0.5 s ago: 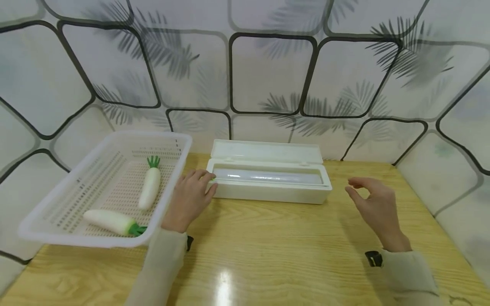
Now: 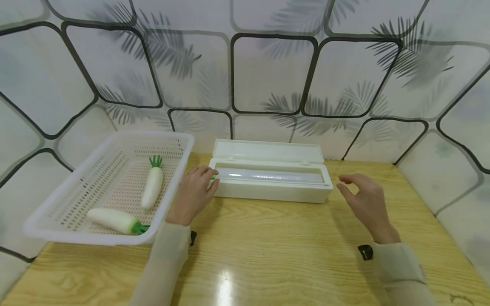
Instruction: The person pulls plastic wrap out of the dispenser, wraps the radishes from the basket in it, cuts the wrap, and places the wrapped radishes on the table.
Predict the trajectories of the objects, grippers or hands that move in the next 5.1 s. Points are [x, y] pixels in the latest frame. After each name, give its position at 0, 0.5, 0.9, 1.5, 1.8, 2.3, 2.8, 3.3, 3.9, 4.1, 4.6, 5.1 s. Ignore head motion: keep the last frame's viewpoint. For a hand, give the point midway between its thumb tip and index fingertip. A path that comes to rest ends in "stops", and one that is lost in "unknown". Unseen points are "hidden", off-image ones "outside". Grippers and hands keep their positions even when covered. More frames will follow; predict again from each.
left hand: [217, 177] [221, 176] [223, 176] [225, 179] [225, 178] [225, 177] [228, 177] [227, 171] [228, 168] [227, 169] [227, 166] [227, 156]
right hand: [338, 181] [326, 182] [320, 180] [311, 180] [312, 179] [316, 174] [316, 171] [315, 171] [314, 172] [314, 172] [316, 170] [320, 165]

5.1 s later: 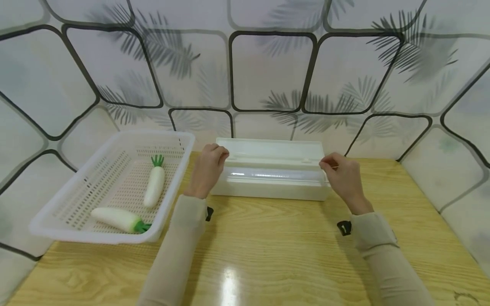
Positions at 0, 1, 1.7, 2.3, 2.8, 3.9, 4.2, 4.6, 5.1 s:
clear plastic wrap sheet: [273, 167] [275, 161] [275, 156] [277, 149] [279, 143] [284, 138] [285, 148] [283, 171] [279, 217]
left hand: [228, 155] [226, 140] [222, 128] [218, 114] [215, 101] [209, 79] [207, 102] [199, 156] [208, 264]
right hand: [321, 162] [330, 150] [341, 138] [352, 123] [366, 112] [405, 95] [413, 121] [413, 186] [392, 281]

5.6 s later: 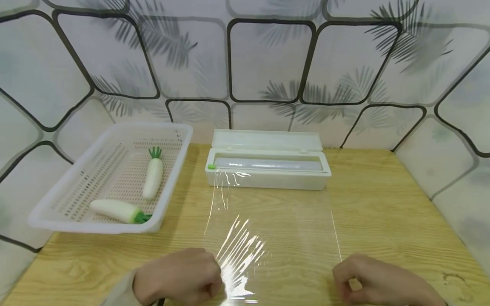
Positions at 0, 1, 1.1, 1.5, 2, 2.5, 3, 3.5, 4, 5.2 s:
left hand: [201, 291] [204, 288] [204, 288] [228, 263] [228, 235] [219, 217] [201, 200] [179, 186] [158, 176] [148, 167]
right hand: [344, 299] [332, 293] [333, 291] [320, 273] [310, 234] [315, 216] [321, 202] [319, 193] [304, 194] [253, 202]

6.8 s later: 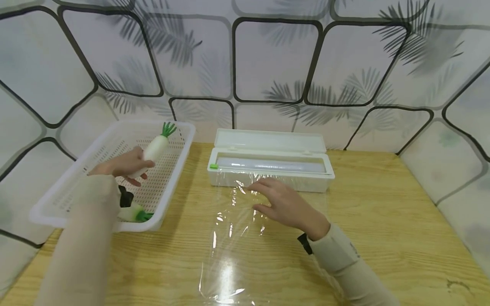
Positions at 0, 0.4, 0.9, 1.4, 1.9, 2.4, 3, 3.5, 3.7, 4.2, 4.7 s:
white radish with green top: [156, 147] [164, 133] [182, 131] [201, 143] [218, 156] [231, 169] [246, 181] [255, 193] [256, 193] [262, 194] [269, 202]
left hand: [150, 162] [157, 146] [175, 143] [194, 155] [209, 166] [222, 177] [236, 189] [243, 198] [243, 197] [230, 196] [230, 203]
right hand: [250, 199] [260, 194] [269, 189] [274, 185] [275, 183] [276, 181] [278, 181] [280, 188] [282, 191] [294, 195] [300, 203]

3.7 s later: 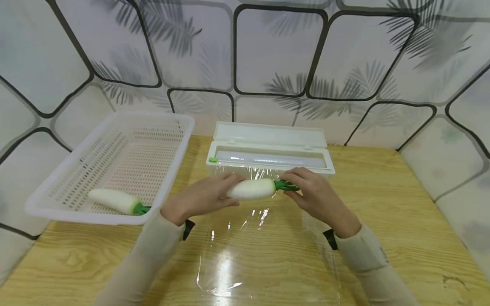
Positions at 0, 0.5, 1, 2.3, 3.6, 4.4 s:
white radish with green top: [256, 189] [263, 191] [269, 199] [269, 229] [269, 218] [269, 217]
left hand: [243, 192] [230, 191] [229, 198] [227, 221] [231, 217] [225, 227]
right hand: [282, 187] [295, 191] [300, 199] [299, 232] [300, 219] [311, 225]

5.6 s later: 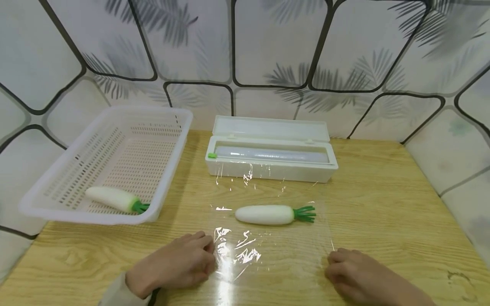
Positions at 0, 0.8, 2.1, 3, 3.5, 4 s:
clear plastic wrap sheet: [270, 220] [272, 206] [272, 196] stops
left hand: [205, 274] [211, 231] [222, 183] [221, 202] [221, 211] [221, 204]
right hand: [332, 283] [346, 231] [331, 192] [325, 201] [322, 210] [324, 207]

